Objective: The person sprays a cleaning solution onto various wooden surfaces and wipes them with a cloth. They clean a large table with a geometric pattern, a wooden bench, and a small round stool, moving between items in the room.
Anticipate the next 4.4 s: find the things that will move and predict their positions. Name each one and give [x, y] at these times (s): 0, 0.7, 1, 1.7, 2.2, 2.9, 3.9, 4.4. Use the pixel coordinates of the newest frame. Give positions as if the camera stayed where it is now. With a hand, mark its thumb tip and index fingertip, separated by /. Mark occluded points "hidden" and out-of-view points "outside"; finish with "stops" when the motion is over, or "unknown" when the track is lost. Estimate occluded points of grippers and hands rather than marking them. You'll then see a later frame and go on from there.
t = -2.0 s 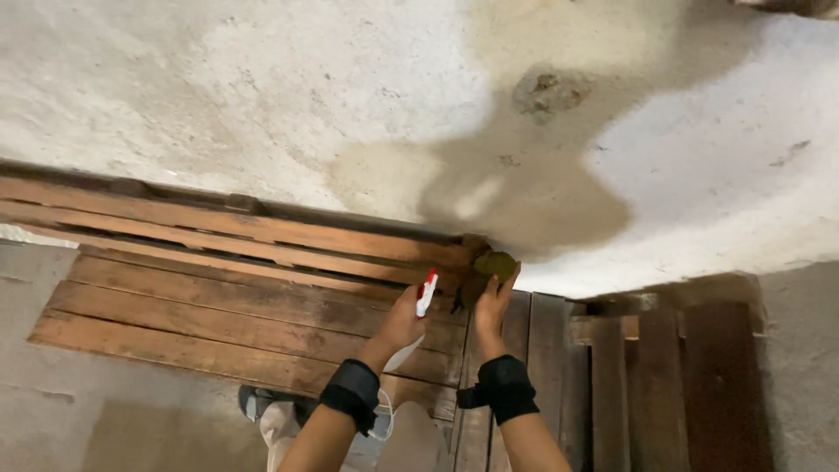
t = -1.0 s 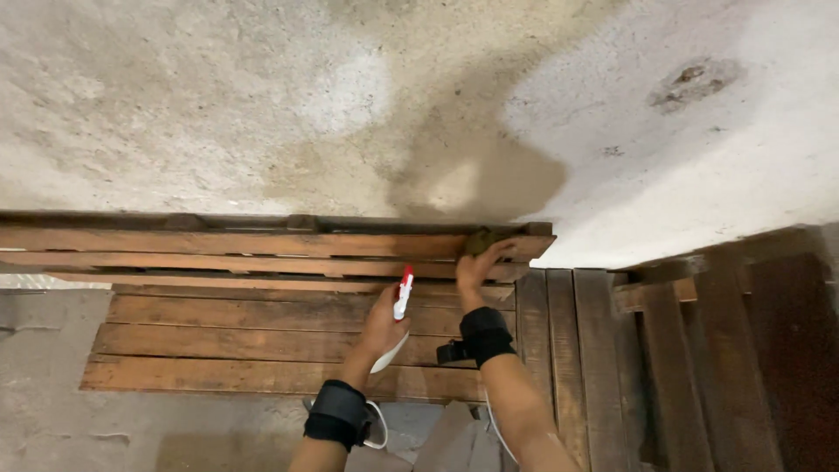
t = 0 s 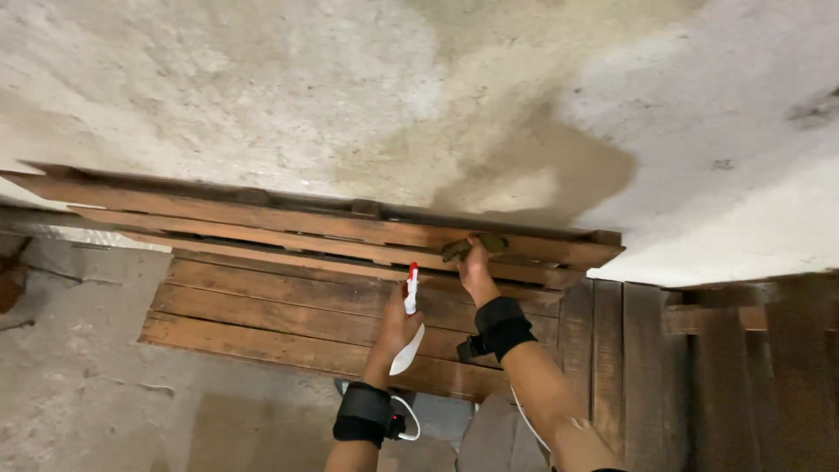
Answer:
white spray bottle with red nozzle: [409, 321] [389, 323] [466, 328] [429, 327] [312, 312] [339, 306] [192, 299] [162, 273]
olive green cloth: [473, 246] [454, 242] [561, 251] [523, 240] [406, 214] [489, 244] [302, 214] [310, 218]
left hand: [418, 312]/[409, 280] [401, 315]/[391, 286] [477, 320]/[468, 288] [441, 317]/[430, 285] [324, 306]/[316, 275] [355, 295]/[358, 269] [206, 289]/[212, 264] [178, 262]/[185, 238]
right hand: [471, 234]/[461, 234] [484, 234]/[479, 233] [591, 239]/[585, 237] [528, 227]/[518, 237] [404, 205]/[432, 206] [504, 243]/[502, 239] [303, 207]/[311, 210] [324, 203]/[323, 206]

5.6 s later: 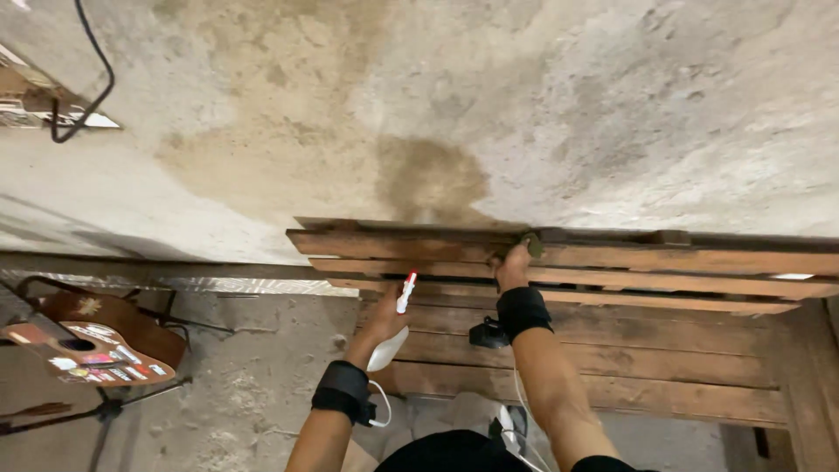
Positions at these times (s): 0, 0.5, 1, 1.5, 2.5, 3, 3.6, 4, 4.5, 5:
white spray bottle with red nozzle: [395, 325] [285, 321] [233, 341] [242, 333] [270, 348] [296, 329] [481, 357] [554, 365] [594, 412] outside
olive green cloth: [519, 248] [396, 249] [308, 252] [332, 256] [362, 255] [399, 234] [609, 346] [705, 407] [721, 463] outside
left hand: [408, 313]/[405, 281] [298, 309]/[298, 285] [245, 330]/[242, 306] [253, 324]/[251, 299] [282, 335]/[279, 306] [309, 321]/[308, 294] [497, 354]/[512, 331] [563, 373]/[593, 351] [601, 419]/[633, 406] outside
right hand: [523, 240]/[518, 246] [402, 239]/[395, 240] [321, 241]/[312, 248] [353, 239]/[344, 241] [372, 247]/[369, 252] [425, 229]/[418, 230] [643, 351]/[620, 339] [747, 435]/[718, 402] outside/[734, 460] outside

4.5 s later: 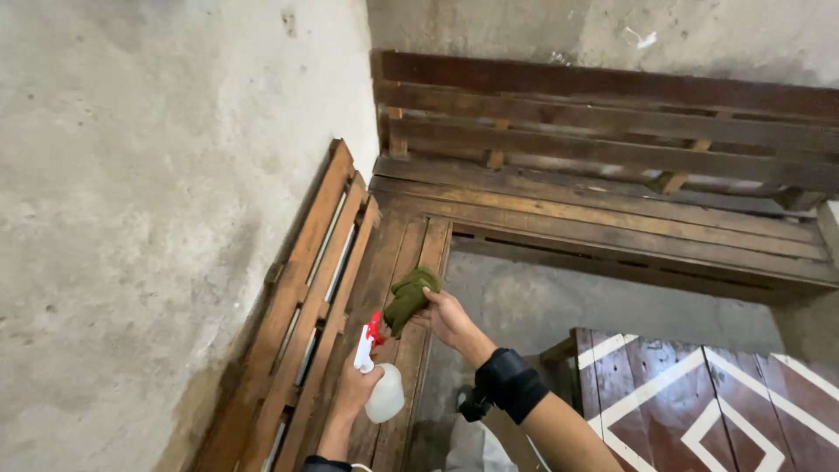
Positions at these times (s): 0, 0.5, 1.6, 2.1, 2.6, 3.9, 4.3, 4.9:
white spray bottle with red nozzle: [376, 371] [451, 268] [558, 114] [611, 99] [715, 105] outside outside outside
olive green cloth: [410, 299] [515, 210] [602, 103] [670, 91] [796, 83] outside outside outside
left hand: [380, 368]/[378, 339] [455, 266]/[457, 244] [571, 109]/[573, 103] [625, 96]/[629, 92] [731, 100]/[735, 94] outside outside outside
right hand: [425, 289]/[412, 289] [531, 204]/[517, 204] [616, 97]/[608, 102] [688, 85]/[680, 87] [812, 76]/[808, 78] outside outside outside

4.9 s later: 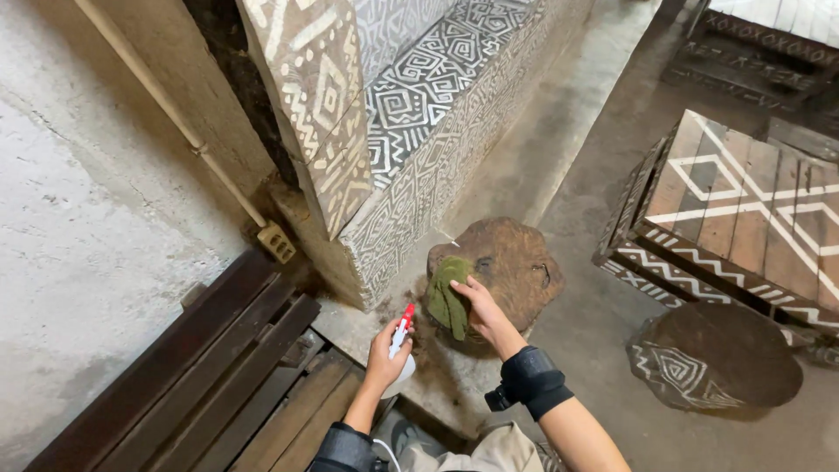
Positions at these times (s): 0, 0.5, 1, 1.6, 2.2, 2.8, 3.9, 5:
white spray bottle with red nozzle: [399, 353] [449, 327] [488, 333] [483, 332] [539, 312] [549, 300] [539, 299] [550, 307]
olive green cloth: [448, 294] [473, 268] [503, 267] [502, 271] [506, 268] [506, 237] [494, 269] [526, 270]
left hand: [408, 341]/[406, 322] [453, 319]/[442, 304] [489, 316]/[479, 303] [487, 316]/[478, 301] [533, 297]/[520, 292] [544, 290]/[533, 288] [535, 292]/[519, 288] [547, 300]/[528, 296]
right hand: [455, 282]/[450, 276] [475, 259]/[463, 255] [503, 253]/[489, 252] [501, 256]/[490, 255] [505, 263]/[493, 268] [505, 234]/[490, 220] [520, 282]/[491, 273] [539, 286]/[522, 293]

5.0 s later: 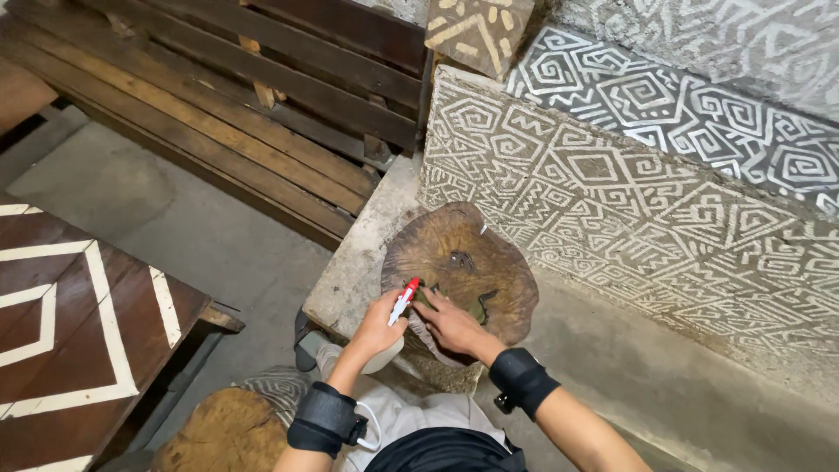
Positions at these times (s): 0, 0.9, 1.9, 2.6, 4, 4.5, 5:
white spray bottle with red nozzle: [393, 323] [382, 320] [372, 311] [379, 286] [371, 344] [380, 349] [342, 330]
olive green cloth: [447, 304] [499, 254] [423, 278] [474, 208] [418, 291] [493, 280] [388, 273]
left hand: [402, 319]/[404, 293] [389, 309]/[392, 298] [380, 302]/[383, 288] [385, 282]/[391, 267] [380, 334]/[377, 316] [389, 341]/[389, 323] [351, 324]/[354, 304]
right hand: [429, 324]/[415, 298] [497, 278]/[498, 246] [438, 303]/[416, 278] [468, 235]/[464, 205] [415, 312]/[389, 290] [498, 307]/[480, 277] [389, 297]/[372, 270]

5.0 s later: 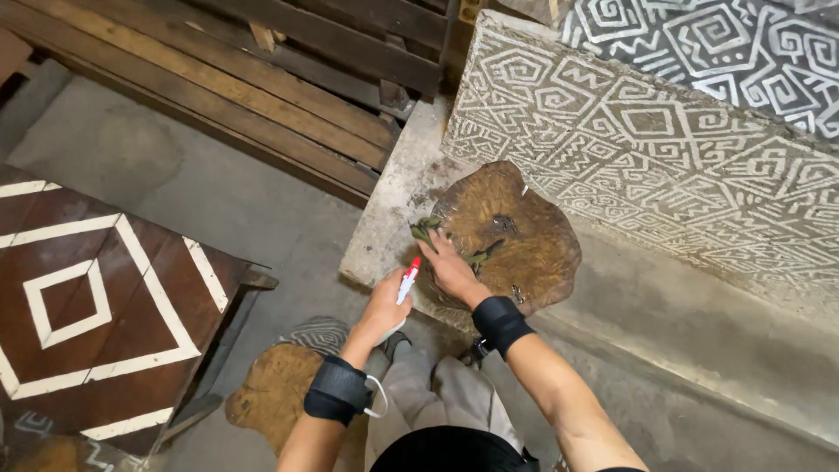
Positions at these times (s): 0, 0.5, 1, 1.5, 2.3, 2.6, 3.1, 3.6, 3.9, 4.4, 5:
white spray bottle with red nozzle: [400, 300] [443, 323] [476, 372] [467, 345] [490, 349] [488, 343] [484, 348] [519, 328] [548, 327] [546, 337] [522, 332]
olive green cloth: [434, 239] [536, 292] [499, 288] [507, 297] [627, 270] [573, 201] [472, 224] [517, 243] [568, 256] [585, 233] [541, 242]
left hand: [408, 294]/[408, 275] [451, 320]/[455, 300] [483, 362]/[480, 345] [482, 329]/[474, 318] [502, 339]/[504, 320] [495, 331]/[497, 314] [486, 337]/[481, 317] [523, 317]/[516, 302] [558, 316]/[552, 306] [554, 323]/[545, 314] [528, 323]/[522, 312]
right hand: [437, 263]/[419, 238] [540, 317]/[520, 292] [508, 314]/[492, 290] [524, 324]/[503, 300] [615, 285]/[628, 257] [550, 237]/[560, 203] [479, 260]/[465, 224] [536, 272]/[520, 258] [582, 282]/[570, 268] [588, 250]/[595, 221] [546, 279]/[534, 257]

